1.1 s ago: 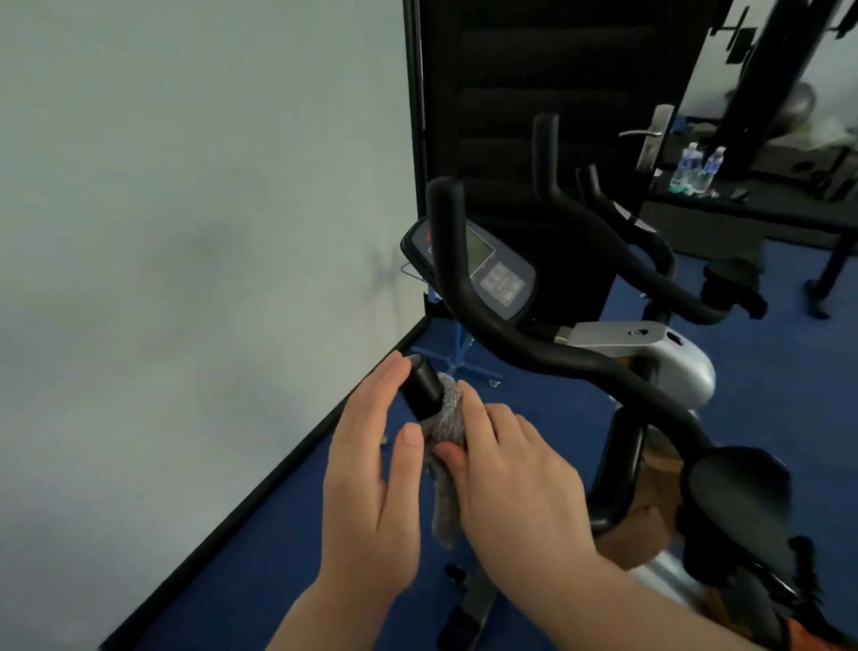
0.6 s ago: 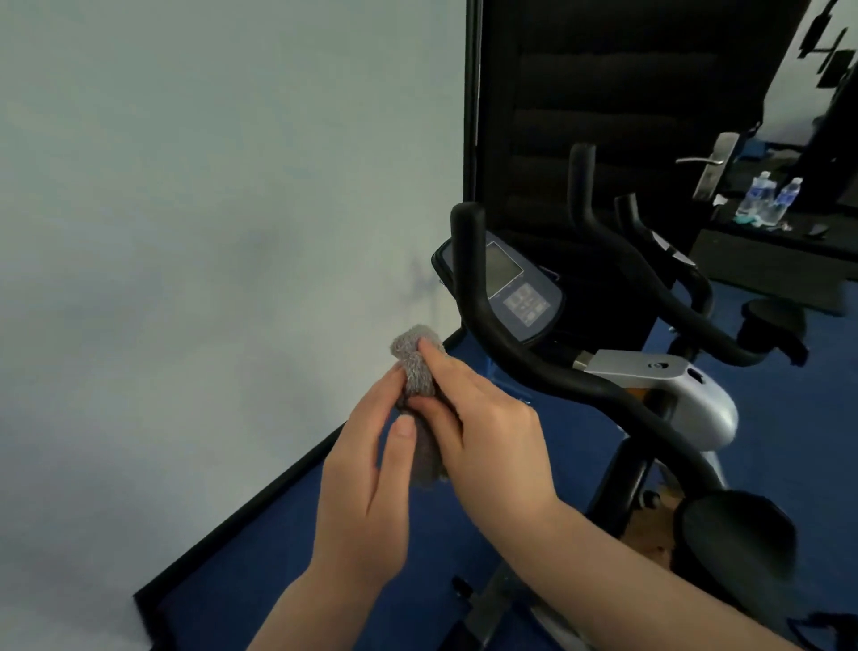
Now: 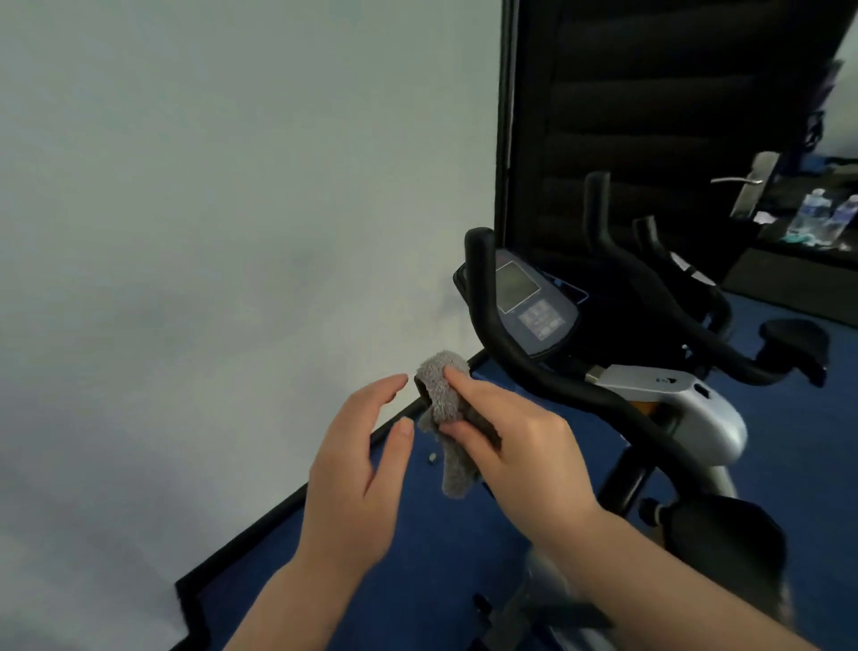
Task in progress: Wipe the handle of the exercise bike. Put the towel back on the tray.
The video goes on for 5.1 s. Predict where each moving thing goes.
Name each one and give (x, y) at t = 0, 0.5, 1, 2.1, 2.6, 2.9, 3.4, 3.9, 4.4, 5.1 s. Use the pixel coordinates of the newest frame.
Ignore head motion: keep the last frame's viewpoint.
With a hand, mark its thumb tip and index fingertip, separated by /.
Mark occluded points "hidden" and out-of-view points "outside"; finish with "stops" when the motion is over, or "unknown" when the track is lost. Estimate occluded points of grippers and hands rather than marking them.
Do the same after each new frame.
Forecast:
small grey towel: (446, 409) (760, 500) hidden hidden hidden outside outside outside outside (674, 220)
left hand: (406, 419)/(412, 377) (681, 459)/(707, 429) unknown
right hand: (448, 424)/(448, 369) (757, 499)/(776, 423) unknown

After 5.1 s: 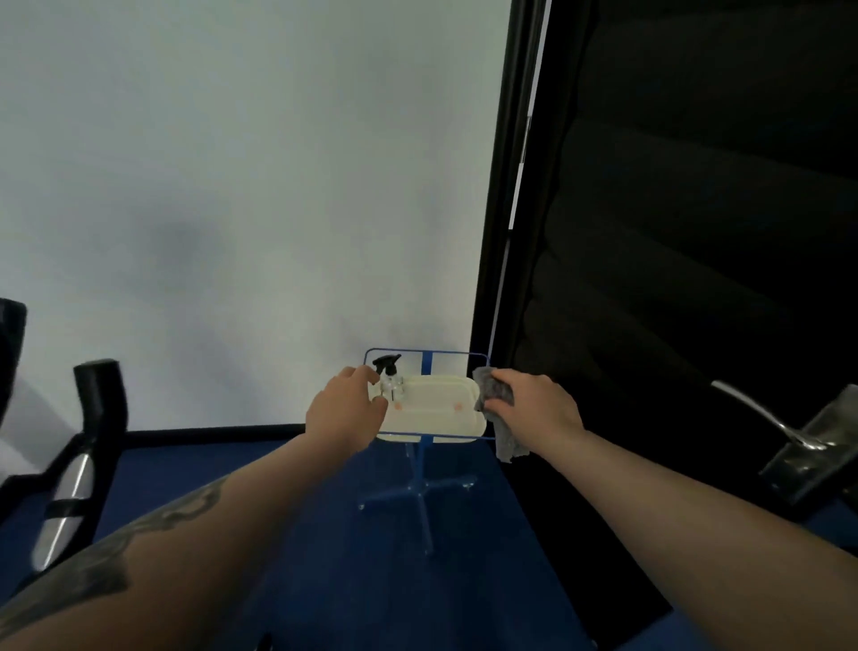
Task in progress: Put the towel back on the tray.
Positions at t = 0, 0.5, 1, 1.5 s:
small grey towel: (495, 409) (482, 364) (449, 374) (440, 389)
left hand: (376, 389)/(374, 371) (396, 363)/(391, 355) (389, 373)/(386, 367) (389, 385)/(388, 382)
right hand: (486, 394)/(486, 370) (474, 355)/(471, 339) (443, 370)/(450, 366) (436, 384)/(445, 381)

